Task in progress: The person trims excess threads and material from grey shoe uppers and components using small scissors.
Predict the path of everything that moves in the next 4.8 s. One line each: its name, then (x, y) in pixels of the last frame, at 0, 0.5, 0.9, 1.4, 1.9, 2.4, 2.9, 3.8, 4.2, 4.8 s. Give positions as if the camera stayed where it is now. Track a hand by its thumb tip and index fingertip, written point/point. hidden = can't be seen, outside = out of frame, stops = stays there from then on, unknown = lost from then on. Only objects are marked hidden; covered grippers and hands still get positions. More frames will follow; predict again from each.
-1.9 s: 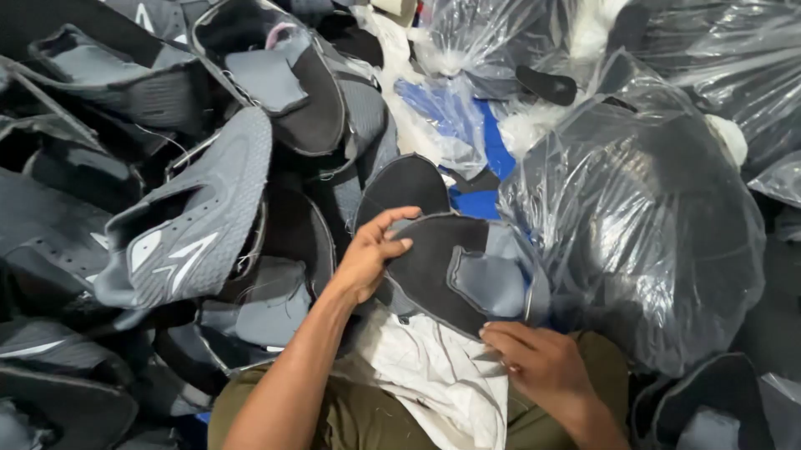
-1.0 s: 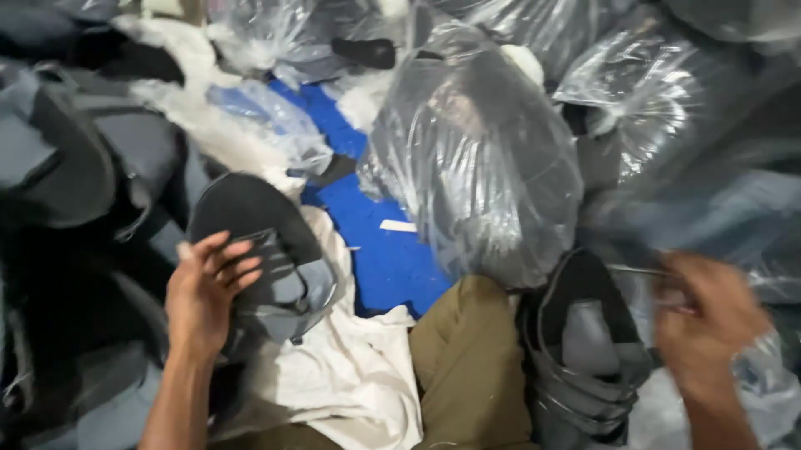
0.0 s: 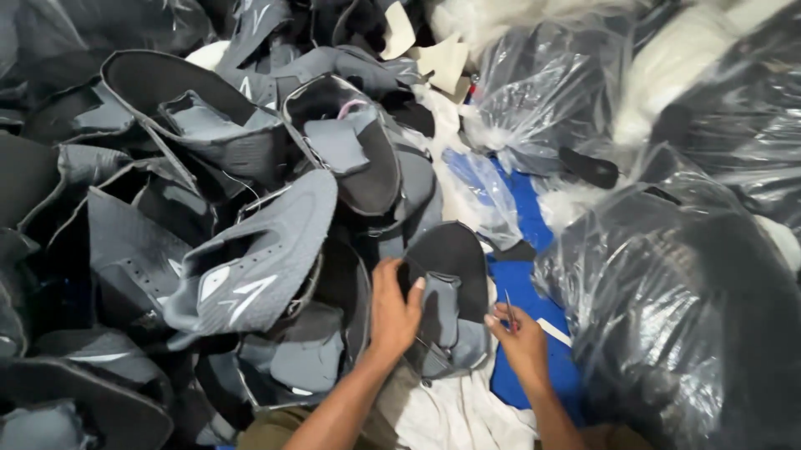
small red-handled thread scissors: (509, 314) (534, 303) (518, 318) (517, 318) (509, 327) (510, 331) (467, 319) (463, 303) (465, 311) (469, 322)
left hand: (418, 281)/(399, 258) (426, 288)/(418, 256) (421, 293)/(422, 268) (385, 252)/(379, 254) (454, 312)/(438, 304) (441, 294)/(435, 302) (442, 294)/(436, 303) (441, 296)/(435, 303) (422, 281)/(423, 287) (428, 284)/(426, 268)
right hand: (488, 321)/(495, 311) (507, 307)/(514, 305) (492, 323)/(501, 319) (492, 321)/(500, 321) (486, 331)/(493, 328) (487, 337)/(496, 333) (463, 331)/(473, 315) (459, 308)/(475, 306) (465, 317)/(481, 312) (454, 326)/(465, 317)

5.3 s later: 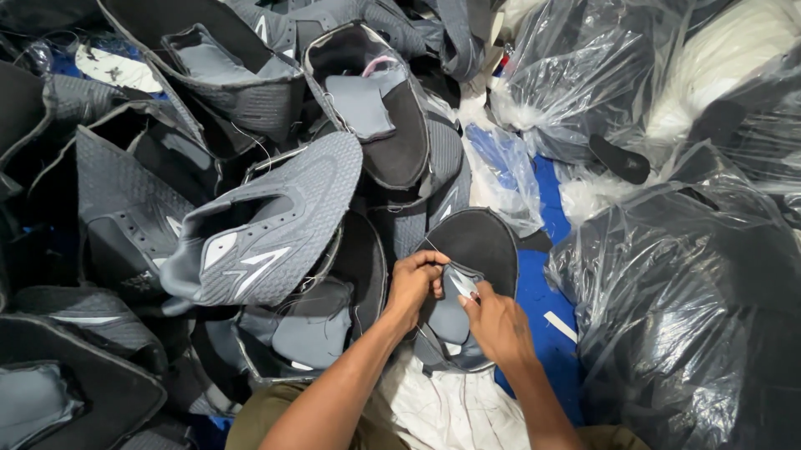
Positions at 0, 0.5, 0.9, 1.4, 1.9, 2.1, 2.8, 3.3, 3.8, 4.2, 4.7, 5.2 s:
grey shoe upper with black lining: (466, 285) (465, 285) (466, 283) (460, 276) (467, 280) (473, 286) (489, 254) (496, 252) (496, 254) (500, 256) (497, 296) (483, 296)
small red-handled thread scissors: (464, 288) (463, 284) (464, 281) (465, 286) (527, 290) (534, 296) (556, 237) (559, 234) (570, 236) (567, 282) (554, 348) (530, 314)
left hand: (438, 270)/(447, 262) (438, 269)/(446, 265) (436, 269)/(446, 263) (450, 281)/(459, 281) (424, 244)/(430, 235) (411, 234)/(413, 227) (475, 295)/(433, 281) (436, 302)/(426, 287) (452, 286)/(458, 261) (415, 247)/(450, 260) (457, 297)/(450, 263) (452, 297)/(446, 262)
right hand: (462, 298)/(478, 293) (461, 290)/(474, 289) (460, 289)/(472, 286) (458, 284)/(466, 284) (502, 291)/(515, 284) (511, 297)/(515, 290) (535, 243)/(553, 239) (540, 235)/(561, 230) (544, 243)/(552, 230) (572, 265)/(551, 251) (560, 340)/(539, 316) (502, 323)/(524, 298)

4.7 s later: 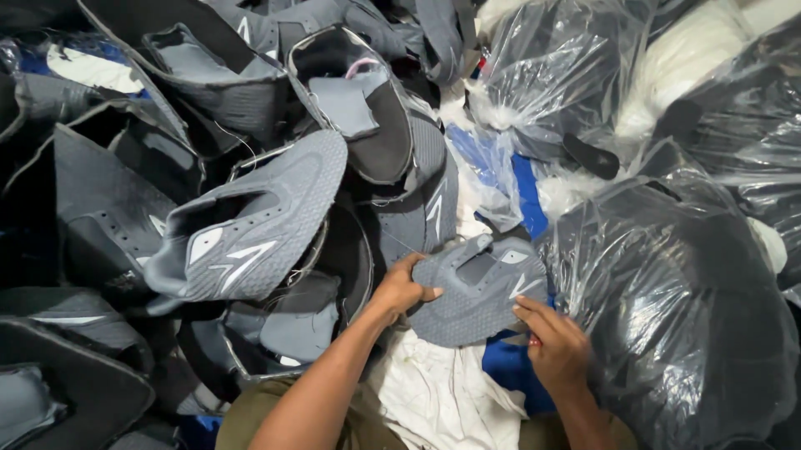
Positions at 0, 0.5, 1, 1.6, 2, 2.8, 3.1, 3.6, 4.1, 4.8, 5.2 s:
grey shoe upper with black lining: (478, 290) (465, 291) (460, 291) (461, 291) (459, 292) (460, 295) (465, 291) (463, 290) (462, 289) (453, 287) (454, 309)
small red-handled thread scissors: (533, 337) (510, 306) (499, 296) (497, 288) (498, 272) (474, 280) (489, 301) (484, 300) (486, 303) (466, 286) (484, 285)
left hand: (440, 293)/(433, 260) (435, 293)/(429, 260) (443, 295)/(434, 268) (441, 297)/(440, 265) (443, 301)/(435, 272) (455, 288)/(451, 283) (452, 282)/(449, 281) (454, 287)/(451, 285) (432, 268)/(430, 262) (427, 266)/(429, 259) (424, 245)/(423, 246)
right hand: (538, 330)/(518, 307) (483, 316)/(504, 292) (476, 294)/(479, 296) (472, 287)/(473, 292) (474, 278)/(472, 284) (452, 285)/(456, 287) (480, 308)/(492, 295) (471, 297)/(493, 295) (474, 306)/(490, 294) (453, 289)/(469, 278) (482, 291)/(496, 290)

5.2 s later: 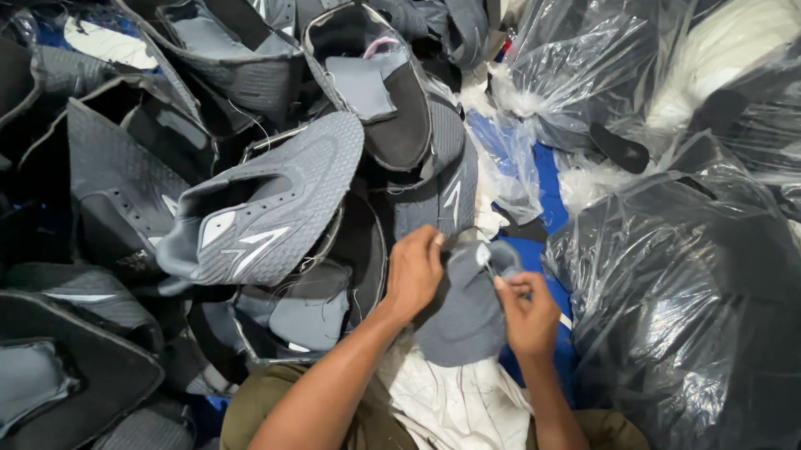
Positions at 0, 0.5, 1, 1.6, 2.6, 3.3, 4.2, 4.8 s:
grey shoe upper with black lining: (466, 302) (458, 306) (499, 302) (503, 275) (487, 252) (485, 251) (495, 261) (493, 261)
small red-handled thread scissors: (498, 279) (500, 290) (542, 300) (591, 291) (505, 310) (510, 310) (535, 304) (532, 304)
left hand: (436, 237)/(435, 237) (430, 229)/(426, 231) (443, 234)/(435, 236) (469, 269)/(482, 256) (464, 267)/(478, 258) (464, 270)/(478, 265) (471, 281)/(483, 273) (468, 279)/(481, 274)
right hand: (496, 286)/(510, 284) (487, 289)/(489, 279) (515, 295)/(538, 295) (562, 283)/(586, 269) (521, 282)/(492, 304) (523, 290)/(498, 312) (550, 282)/(525, 303) (546, 288)/(524, 311)

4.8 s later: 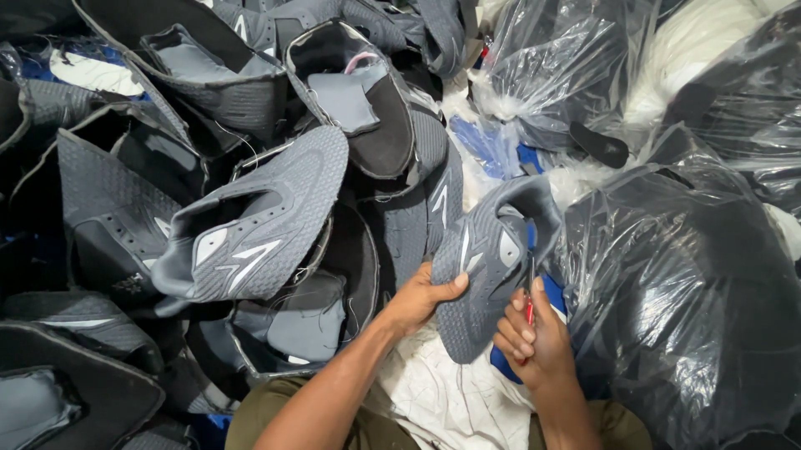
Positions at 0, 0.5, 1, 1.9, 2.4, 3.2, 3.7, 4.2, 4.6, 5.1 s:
grey shoe upper with black lining: (488, 260) (489, 278) (560, 277) (563, 306) (511, 305) (484, 322) (470, 333) (454, 338) stops
small red-handled thread scissors: (528, 300) (539, 272) (624, 270) hidden hidden hidden hidden (543, 354) (542, 347) (552, 350)
left hand: (465, 279)/(477, 273) (475, 298)/(486, 277) (443, 253)/(444, 255) (439, 248)/(435, 269) (467, 277)/(470, 259) (452, 279)/(447, 245) (453, 293)/(458, 242) (503, 349)/(521, 336) (498, 356)/(515, 344) (502, 341)/(503, 338)
right hand: (541, 284)/(521, 307) (510, 272)/(519, 257) (590, 262)/(601, 257) (603, 303)/(592, 287) (591, 310)/(573, 300) (550, 324)/(558, 327) (513, 348)/(530, 358) (524, 357)/(529, 366) (520, 349)/(520, 356) (535, 353)/(538, 349)

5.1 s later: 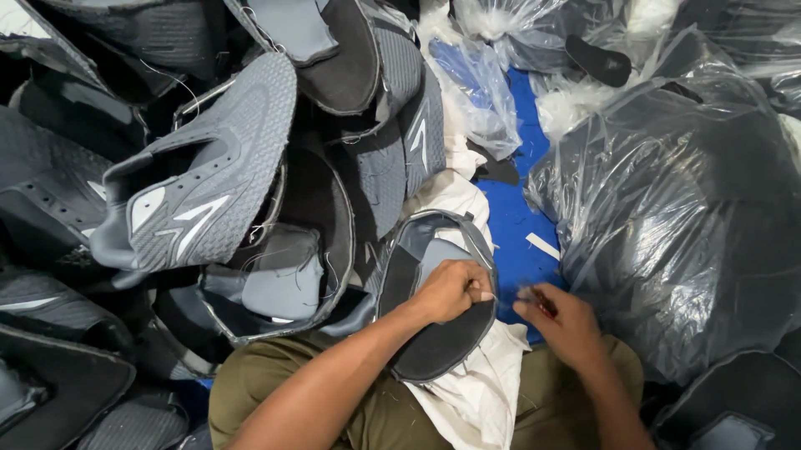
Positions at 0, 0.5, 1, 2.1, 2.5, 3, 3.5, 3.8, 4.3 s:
grey shoe upper with black lining: (433, 297) (434, 295) (436, 295) (469, 351) (467, 350) (462, 351) (465, 354) (483, 347) (479, 348)
small red-handled thread scissors: (539, 301) (503, 303) hidden (528, 312) (531, 315) (472, 282) (487, 292) (521, 291) (513, 293)
left hand: (487, 296)/(488, 293) (483, 291)/(477, 289) (407, 209)/(406, 174) (460, 268)/(464, 264) (454, 258)/(449, 257) (457, 259)/(451, 261) (444, 244)/(442, 245) (436, 243)/(435, 230) (450, 270)/(449, 265)
right hand: (521, 305)/(525, 301) (501, 314)/(520, 310) (484, 298)/(505, 281) (510, 326)/(519, 333) (510, 316)/(523, 306) (458, 287)/(481, 275) (474, 299)/(490, 275) (505, 290)/(518, 282) (499, 292)/(507, 285)

